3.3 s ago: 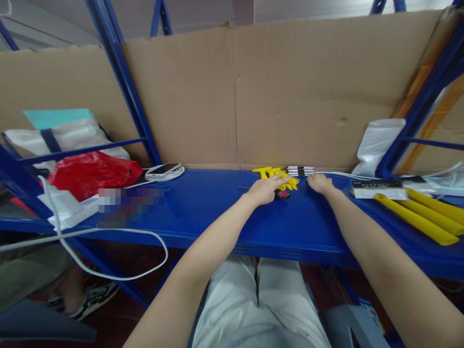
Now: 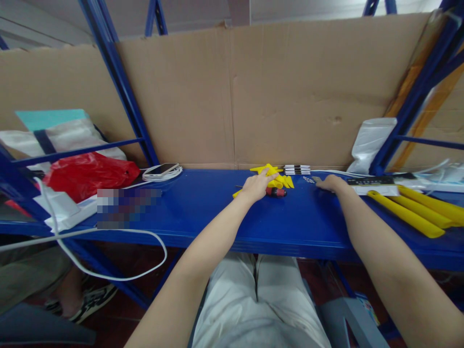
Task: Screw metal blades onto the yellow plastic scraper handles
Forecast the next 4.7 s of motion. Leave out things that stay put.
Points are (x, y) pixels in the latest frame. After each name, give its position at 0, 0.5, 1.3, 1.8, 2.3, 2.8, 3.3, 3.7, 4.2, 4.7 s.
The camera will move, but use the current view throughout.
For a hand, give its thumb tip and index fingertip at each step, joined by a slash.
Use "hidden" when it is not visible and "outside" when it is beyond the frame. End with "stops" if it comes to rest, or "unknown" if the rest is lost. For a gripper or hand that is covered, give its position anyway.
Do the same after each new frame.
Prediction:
yellow plastic scraper handle: (267, 176) (267, 176) (270, 176) (274, 180) (273, 178) (272, 178) (272, 178) (272, 178) (270, 176) (285, 171)
small yellow plastic clamp plate: hidden hidden hidden (283, 172) (291, 179) (285, 180) (286, 182) stops
left hand: (261, 184)/(277, 174) (262, 184)/(277, 174) (264, 187)/(282, 174) (268, 189)/(278, 169) (266, 188)/(275, 167) (267, 187)/(275, 166) (267, 187)/(275, 167) (266, 188)/(276, 167) (264, 185)/(274, 165) (278, 187)/(288, 175)

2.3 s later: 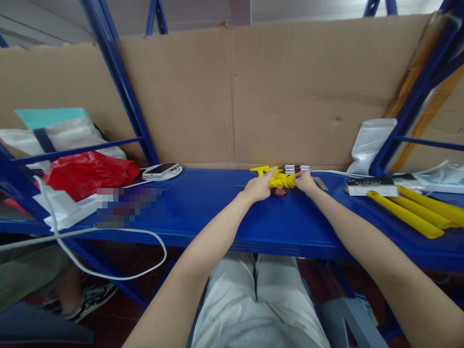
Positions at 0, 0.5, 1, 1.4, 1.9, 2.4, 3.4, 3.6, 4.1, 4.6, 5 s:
yellow plastic scraper handle: (273, 178) (272, 178) (272, 178) (272, 178) (270, 176) (285, 171) (258, 172) (257, 174) (255, 175) stops
left hand: (266, 187)/(275, 167) (267, 187)/(275, 166) (267, 186)/(275, 167) (265, 187)/(276, 167) (264, 185)/(274, 165) (278, 186)/(288, 175) (263, 178)/(262, 170) (261, 180)/(259, 173) (258, 177)/(261, 180) stops
right hand: (294, 180)/(292, 178) (284, 182)/(285, 184) (284, 182)/(281, 184) (284, 179)/(280, 178) (272, 170)/(275, 172) (298, 163)/(302, 159) (281, 173)/(273, 171) (282, 175)/(274, 175) (282, 181)/(274, 181) stops

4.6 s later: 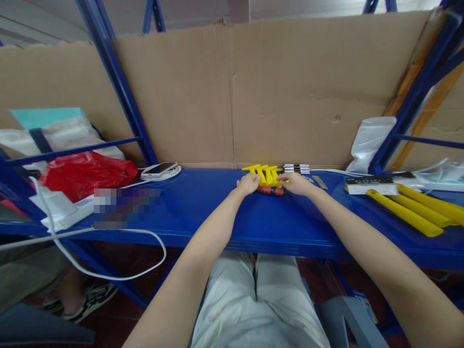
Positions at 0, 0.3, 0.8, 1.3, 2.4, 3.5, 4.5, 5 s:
yellow plastic scraper handle: (404, 213) (404, 213) (404, 213) (405, 211) (290, 179) (274, 180) (240, 164) (238, 166)
black and white card sleeve: (370, 184) (370, 184) (370, 184) (369, 184) (272, 156) (263, 159) (261, 162) (263, 167)
left hand: (258, 176)/(261, 178) (260, 178)/(262, 179) (258, 178)/(260, 180) (257, 178)/(259, 178) (266, 167)/(268, 160) (255, 157)/(262, 159) (240, 156)/(245, 153) (241, 157)/(238, 154)
right hand: (282, 181)/(273, 181) (282, 181)/(273, 181) (324, 166)/(321, 167) (375, 198)/(384, 196) (280, 169)/(279, 166) (276, 162)/(278, 165) (273, 163)/(279, 170) (276, 159)/(282, 168)

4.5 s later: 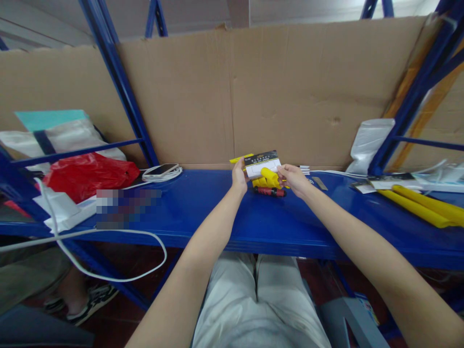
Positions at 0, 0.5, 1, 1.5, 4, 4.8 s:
yellow plastic scraper handle: (241, 165) (239, 167) (250, 180) (252, 182) (252, 187) (251, 187)
black and white card sleeve: (262, 163) (263, 168) (293, 162) (299, 163) (296, 168) (296, 168)
red and black screwdriver: (267, 191) (267, 191) (267, 191) (267, 191) (294, 161) (295, 159)
left hand: (241, 157)/(246, 154) (242, 158)/(239, 156) (251, 170)/(242, 163) (255, 171)/(250, 163) (257, 163)/(261, 170) (257, 162)/(262, 172)
right hand: (273, 164)/(279, 172) (276, 160)/(283, 170) (305, 161)/(309, 158) (309, 161)/(311, 158) (315, 140)/(314, 151) (318, 141)/(316, 151)

